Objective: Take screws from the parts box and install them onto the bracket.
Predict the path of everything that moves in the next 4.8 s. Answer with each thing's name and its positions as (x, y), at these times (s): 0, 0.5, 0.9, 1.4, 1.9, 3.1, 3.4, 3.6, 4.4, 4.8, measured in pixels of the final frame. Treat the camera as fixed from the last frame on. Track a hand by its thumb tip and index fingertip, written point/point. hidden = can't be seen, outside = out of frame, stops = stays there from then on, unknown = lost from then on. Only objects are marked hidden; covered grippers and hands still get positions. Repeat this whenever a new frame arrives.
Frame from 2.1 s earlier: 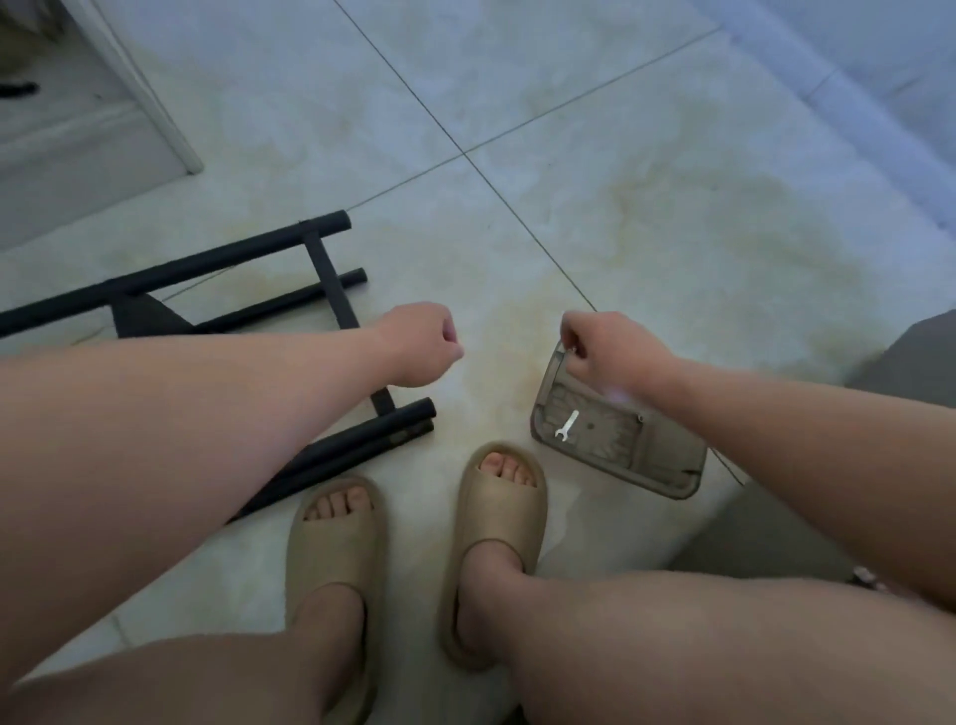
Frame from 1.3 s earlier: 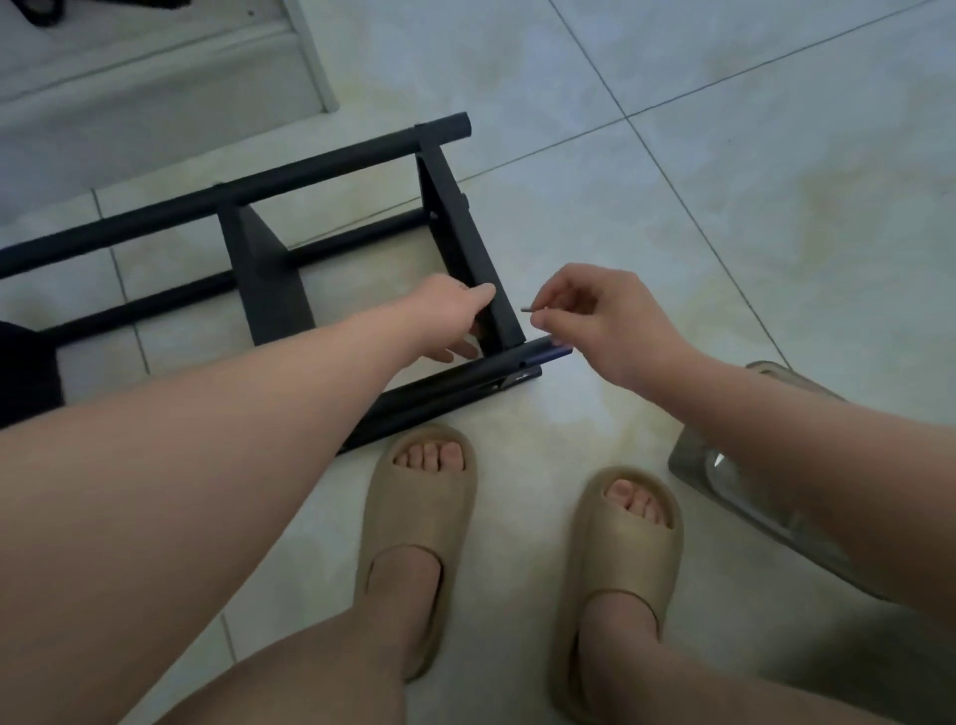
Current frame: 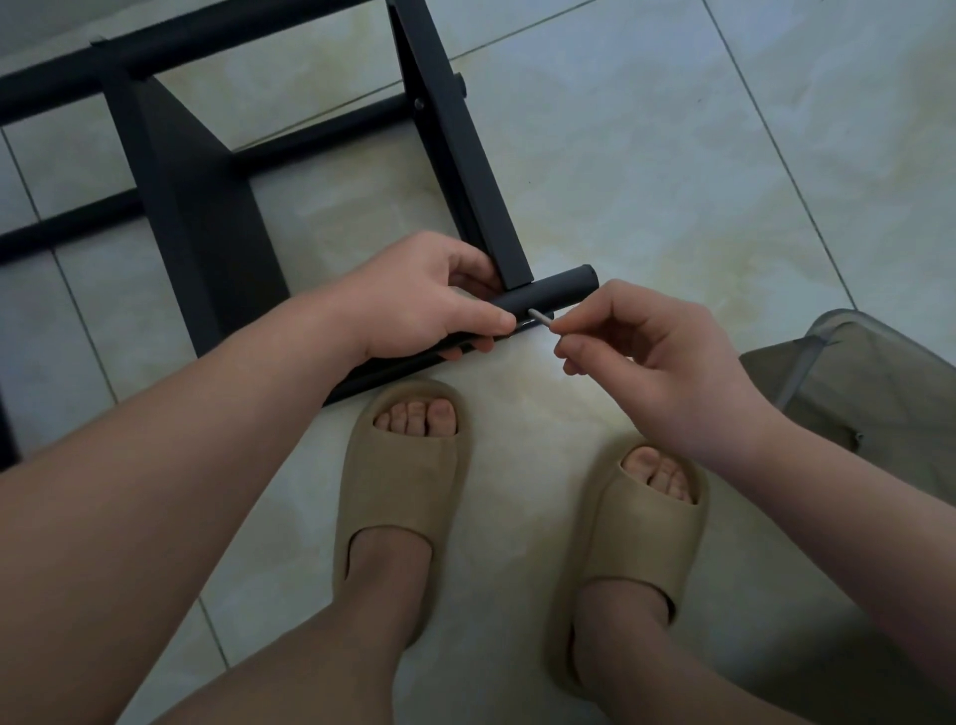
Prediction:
black metal shelf rack: (202, 224) (198, 227) (198, 229) (198, 228) (195, 231) (462, 157) stops
silver screw: (542, 318) (530, 316) (526, 319) hidden hidden (522, 309) (522, 309) (522, 309) hidden hidden
left hand: (508, 323)/(520, 302) (509, 322)/(521, 304) (508, 323)/(520, 304) (506, 325)/(519, 309) (503, 254)/(497, 287) (786, 411)/(757, 389) (781, 405)/(763, 404) (777, 403)/(773, 404) (758, 293)/(739, 338) (624, 181)/(673, 212)
right hand: (566, 344)/(560, 335) (547, 331)/(537, 328) (535, 330)/(536, 324) (533, 326)/(542, 323) (524, 300)/(563, 275) (862, 454)/(836, 433) (878, 448)/(856, 430) (874, 458)/(860, 424) (872, 358)/(861, 331) (688, 255)/(635, 217)

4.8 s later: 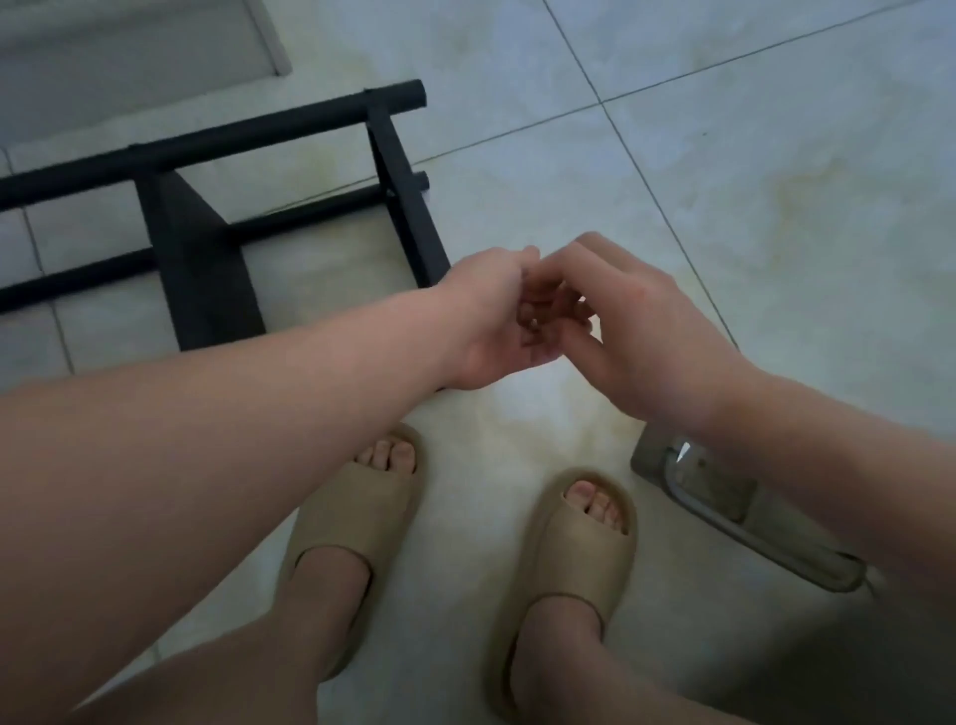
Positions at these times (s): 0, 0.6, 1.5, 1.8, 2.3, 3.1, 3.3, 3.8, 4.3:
black metal shelf rack: (202, 269) (208, 281) (222, 330) (217, 328) (197, 324) stops
left hand: (538, 269)/(570, 292) (451, 279)/(435, 302) (420, 390)/(444, 395) (402, 401)/(440, 387) (425, 397)/(432, 397) (431, 429)/(439, 428) stops
right hand: (577, 323)/(539, 295) (469, 368)/(489, 352) (455, 460)/(434, 296) (447, 463)/(427, 299) (424, 463)/(407, 301) stops

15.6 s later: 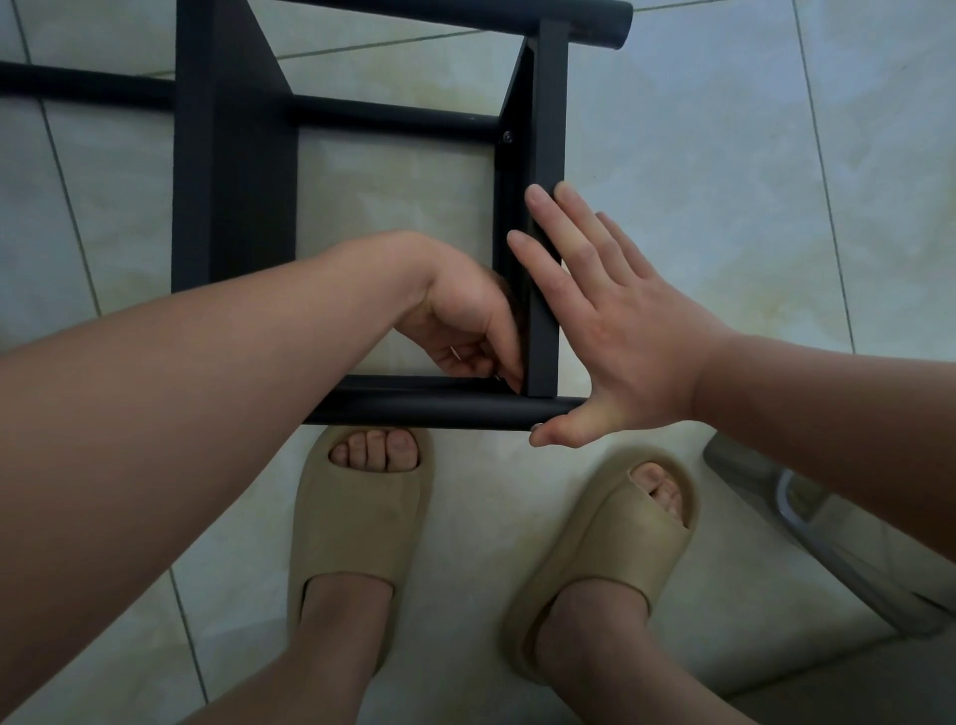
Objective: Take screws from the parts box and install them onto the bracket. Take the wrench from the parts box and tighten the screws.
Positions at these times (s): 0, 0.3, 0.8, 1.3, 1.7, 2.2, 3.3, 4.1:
black metal shelf rack: (235, 184) (235, 185) (236, 183) (236, 167) (237, 117) stops
left hand: (511, 384)/(524, 385) (515, 386)/(521, 387) (516, 383)/(528, 386) (518, 364)/(536, 361) (533, 252)/(520, 253) outside/(950, 443) (816, 464)/(793, 440) unknown
right hand: (517, 424)/(524, 229) (516, 425)/(524, 227) (517, 425)/(524, 228) (530, 410)/(523, 212) (613, 381)/(622, 206) outside (792, 472)/(792, 467) unknown

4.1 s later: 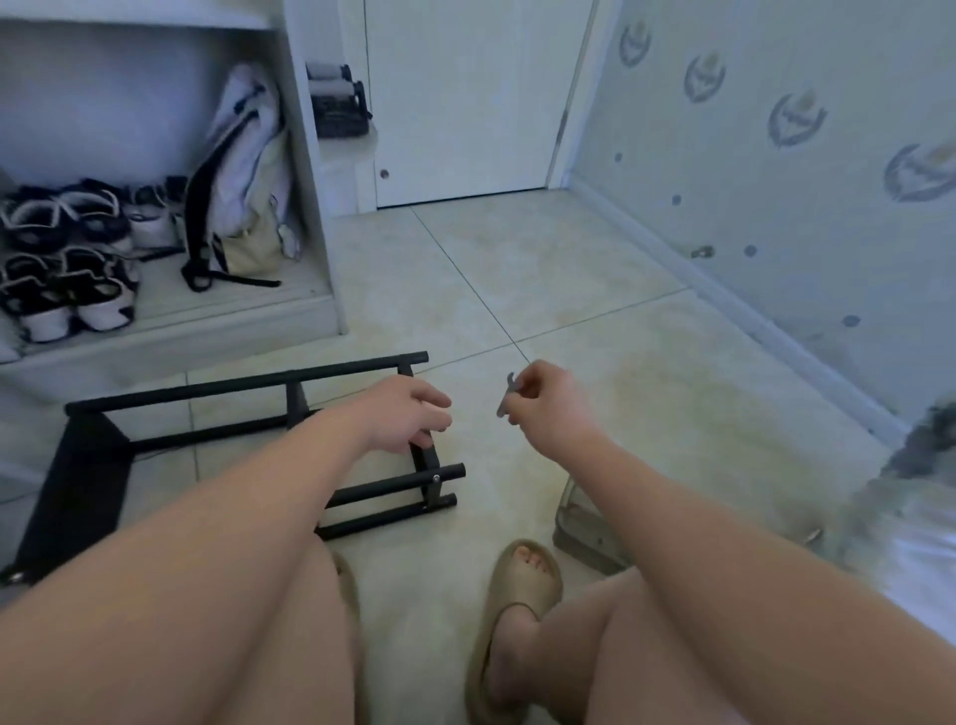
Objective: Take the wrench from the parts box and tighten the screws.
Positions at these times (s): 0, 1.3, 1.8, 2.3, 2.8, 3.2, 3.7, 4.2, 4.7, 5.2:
black metal shelf rack: (296, 416) (296, 416) (296, 416) (294, 448) (316, 444) stops
silver screw: (436, 478) (436, 478) (436, 478) (439, 485) (449, 511) hidden hidden hidden hidden hidden
small silver wrench: (506, 395) (416, 411) (394, 460) (424, 463) (433, 486) (435, 481) stops
left hand: (446, 421)/(452, 408) (408, 402)/(415, 403) (386, 455)/(383, 461) (417, 463)/(416, 464) (422, 481)/(421, 481) (424, 480)/(427, 477) (425, 465)/(420, 463) (432, 459)/(433, 460) (435, 468)/(436, 469) (433, 466)/(432, 467)
right hand: (511, 405)/(514, 397) (427, 412)/(426, 409) (438, 477)/(417, 415) (429, 482)/(413, 417) (436, 506)/(432, 434) stops

